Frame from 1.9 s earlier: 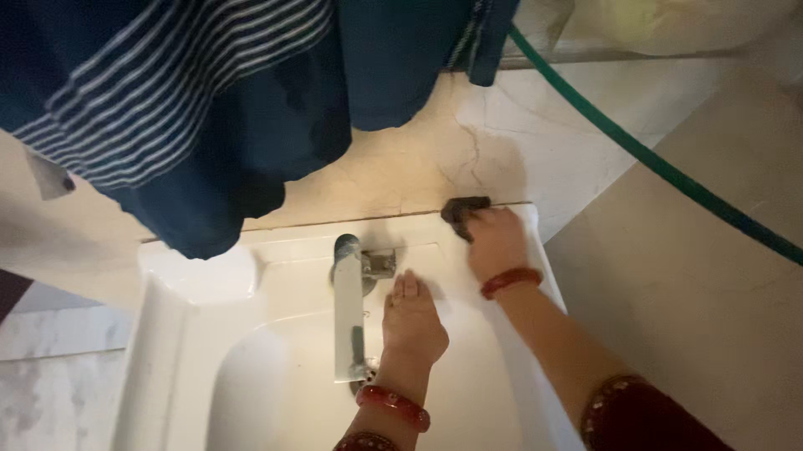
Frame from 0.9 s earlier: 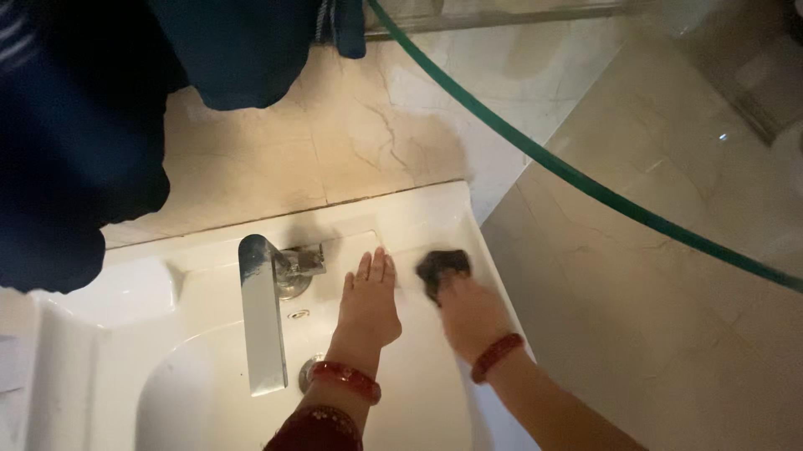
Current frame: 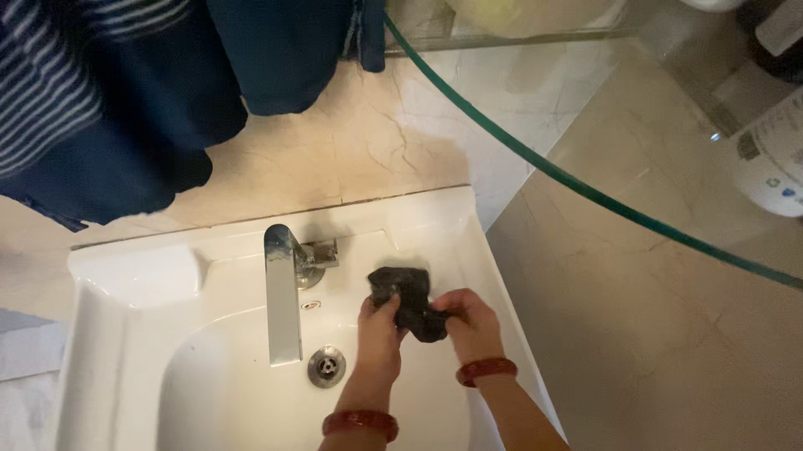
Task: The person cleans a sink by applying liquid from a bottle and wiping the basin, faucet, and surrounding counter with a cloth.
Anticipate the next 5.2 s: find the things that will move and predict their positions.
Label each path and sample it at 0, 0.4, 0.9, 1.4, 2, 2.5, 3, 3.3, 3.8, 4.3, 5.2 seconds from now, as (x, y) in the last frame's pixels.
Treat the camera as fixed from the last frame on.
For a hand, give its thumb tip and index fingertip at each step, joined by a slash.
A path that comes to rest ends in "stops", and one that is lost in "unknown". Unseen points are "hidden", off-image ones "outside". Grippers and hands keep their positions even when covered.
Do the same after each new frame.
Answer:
dark green scouring pad: (409, 301) (396, 300) (474, 261) (444, 236) (393, 247) (441, 234) (382, 229) (403, 247) (379, 233) (392, 224) (380, 229)
ragged dark scrubbing cloth: (404, 296) (389, 297) (379, 288) (362, 251) (362, 257) (362, 260) (353, 255) (362, 261) (345, 256) (304, 335) (304, 335)
left hand: (395, 292)/(393, 284) (378, 306)/(382, 287) (353, 286)/(354, 279) (364, 299)/(365, 272) (364, 289)/(367, 267) (363, 290)/(364, 261) (366, 300)/(359, 265) (363, 291)/(365, 262) (351, 285)/(350, 266) (395, 235)/(381, 222) (389, 239)/(383, 234)
right hand: (444, 319)/(432, 302) (407, 305)/(427, 277) (494, 246)/(499, 253) (435, 258)/(439, 252) (399, 276)/(394, 272) (430, 256)/(425, 255) (378, 255)/(379, 239) (405, 285)/(394, 261) (385, 272)/(376, 244) (429, 278)/(416, 252) (413, 266)/(411, 247)

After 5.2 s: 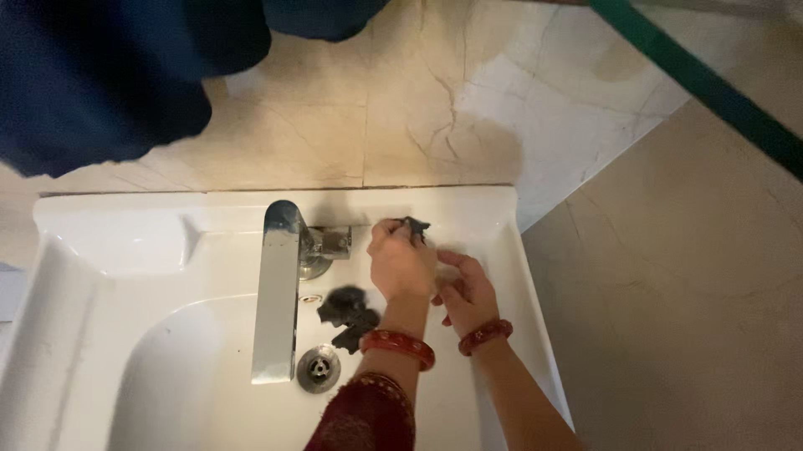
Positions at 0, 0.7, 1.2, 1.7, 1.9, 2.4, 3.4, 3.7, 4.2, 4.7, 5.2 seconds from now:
dark green scouring pad: (413, 229) (405, 224) (422, 225) (356, 228) (406, 233) (414, 228) (430, 229) (453, 258) (465, 251) (484, 282) (360, 258)
ragged dark scrubbing cloth: (349, 316) (349, 316) (349, 316) (349, 316) (349, 316) (349, 316) (349, 316) (349, 316) (349, 316) (336, 335) (298, 330)
left hand: (421, 243)/(415, 235) (401, 223)/(401, 215) (415, 242)/(408, 223) (359, 315)/(353, 266) (345, 322)/(357, 272) (370, 293)/(375, 249) (383, 298)/(385, 244) (386, 302)/(385, 241) (370, 310)/(385, 267) (355, 348)/(340, 311) (311, 342)/(306, 324)
right hand: (443, 280)/(443, 256) (446, 268)/(437, 256) (444, 270)/(436, 259) (375, 245)/(363, 229) (417, 255)/(396, 234) (418, 268)/(403, 233) (429, 263)/(421, 247) (449, 298)/(455, 280) (459, 267)/(457, 259) (483, 316)/(488, 298) (352, 281)/(351, 259)

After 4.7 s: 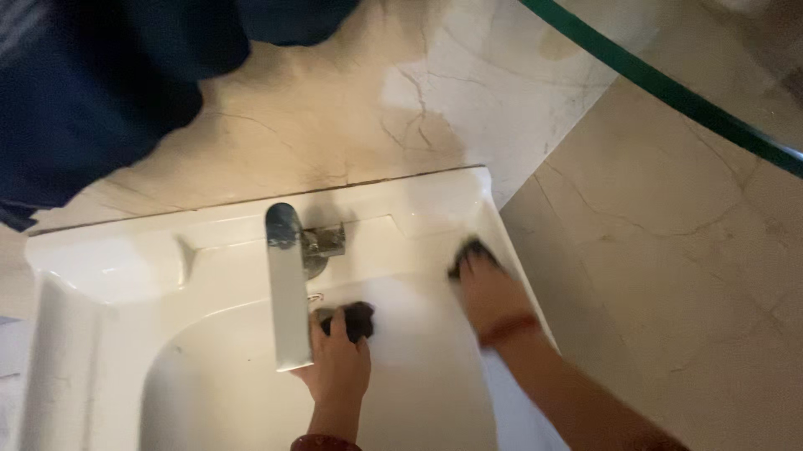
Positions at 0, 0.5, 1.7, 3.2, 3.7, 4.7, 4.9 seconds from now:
dark green scouring pad: (472, 258) (351, 256) (209, 253) (289, 292) (415, 308) hidden hidden
ragged dark scrubbing cloth: (348, 321) (320, 320) (148, 335) (267, 299) (398, 314) hidden hidden
left hand: (361, 342)/(341, 310) (318, 343)/(311, 327) (137, 351)/(131, 344) (272, 338)/(283, 308) (180, 387)/(215, 367) outside/(265, 437) outside/(289, 439)
right hand: (476, 289)/(478, 272) (347, 279)/(343, 258) (205, 335)/(200, 258) (300, 321)/(309, 298) (371, 375)/(370, 312) outside outside

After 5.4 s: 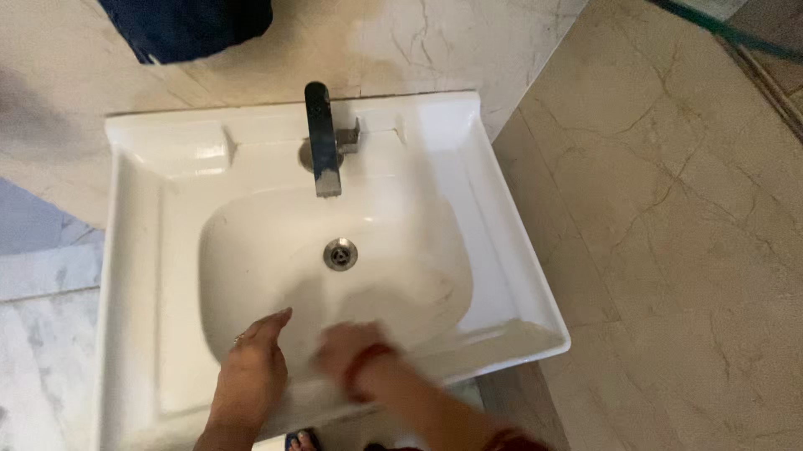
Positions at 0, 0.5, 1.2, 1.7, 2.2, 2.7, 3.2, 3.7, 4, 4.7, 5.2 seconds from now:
dark green scouring pad: hidden (291, 361) hidden hidden (306, 324) (439, 237) (329, 356) (389, 325) (229, 350) (260, 337) (299, 247)
ragged dark scrubbing cloth: hidden (291, 361) hidden hidden (306, 324) (439, 237) (329, 356) (389, 325) (229, 352) (260, 337) (303, 249)
left hand: (269, 344)/(285, 313) (249, 343)/(259, 310) (238, 335)/(257, 312) (238, 324)/(252, 297) (238, 325)/(248, 294) (235, 328)/(247, 297) (221, 324)/(236, 300) (209, 322)/(230, 293) (205, 298)/(217, 276) (203, 289)/(203, 251) (203, 294)/(203, 255)
right hand: (328, 362)/(344, 363) (308, 363)/(307, 360) (378, 338)/(370, 312) (350, 310)/(346, 295) (315, 355)/(304, 340) (451, 258)/(440, 241) (337, 372)/(351, 369) (389, 334)/(389, 328) (230, 396)/(219, 366) (268, 351)/(257, 341) (293, 266)/(283, 256)

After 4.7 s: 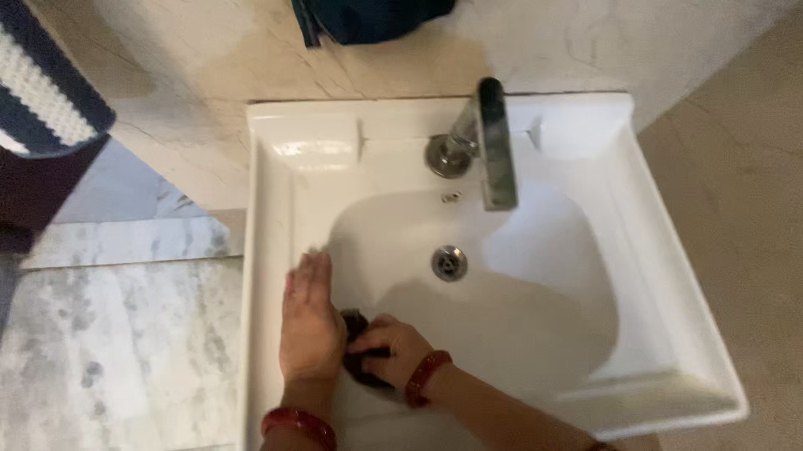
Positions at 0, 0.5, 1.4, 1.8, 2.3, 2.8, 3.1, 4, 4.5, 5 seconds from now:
dark green scouring pad: (364, 351) (404, 256) (369, 271) (415, 251) (398, 281) (379, 313) (367, 334) (424, 232) (443, 220) (367, 223)
ragged dark scrubbing cloth: (364, 351) (408, 259) (368, 279) (410, 271) (395, 294) (378, 318) (367, 334) (417, 237) (440, 221) (376, 221)
left hand: (322, 298)/(324, 256) (321, 302)/(323, 260) (330, 287)/(326, 233) (340, 287)/(334, 239) (350, 274)/(353, 228) (350, 258)/(349, 226) (348, 256)/(347, 221) (347, 264)/(343, 218) (347, 270)/(349, 223) (356, 266)/(351, 222)
right hand: (372, 368)/(360, 354) (397, 276)/(387, 263) (357, 264)/(354, 242) (411, 262)/(414, 254) (472, 246)/(477, 250) (493, 270)/(495, 258) (421, 315)/(421, 304) (418, 225)/(436, 214) (436, 228)/(447, 212) (361, 242)/(364, 236)

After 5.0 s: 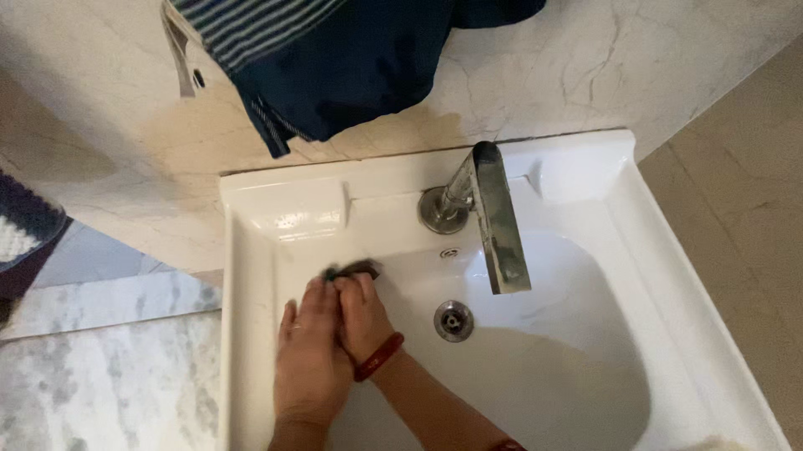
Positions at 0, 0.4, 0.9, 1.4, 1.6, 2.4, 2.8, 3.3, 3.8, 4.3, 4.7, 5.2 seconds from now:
dark green scouring pad: (346, 273) (451, 270) (495, 257) (510, 284) (420, 405) (581, 253) (469, 213) (345, 256) (292, 288) (412, 317) (487, 306) (447, 314)
ragged dark scrubbing cloth: (356, 271) (451, 270) (495, 257) (510, 284) (425, 413) (568, 241) (467, 213) (339, 244) (297, 272) (418, 318) (494, 299) (443, 313)
left hand: (335, 332)/(326, 283) (328, 347)/(335, 286) (333, 355)/(350, 349) (335, 359)/(345, 359) (333, 356)/(343, 363) (381, 361)/(400, 346) (379, 359)/(396, 340) (367, 348)/(355, 328) (350, 366)/(356, 352) (356, 372)/(360, 353) (359, 387)/(373, 365) (362, 390)/(369, 357)
right hand: (341, 295)/(344, 288) (428, 297)/(431, 294) (458, 307)/(466, 290) (510, 325)/(515, 314) (448, 427)/(431, 404) (546, 277)/(580, 220) (499, 234)/(488, 210) (363, 287)/(359, 265) (296, 299)/(304, 311) (417, 333)/(428, 326) (478, 329)/(481, 301) (451, 327)/(436, 319)

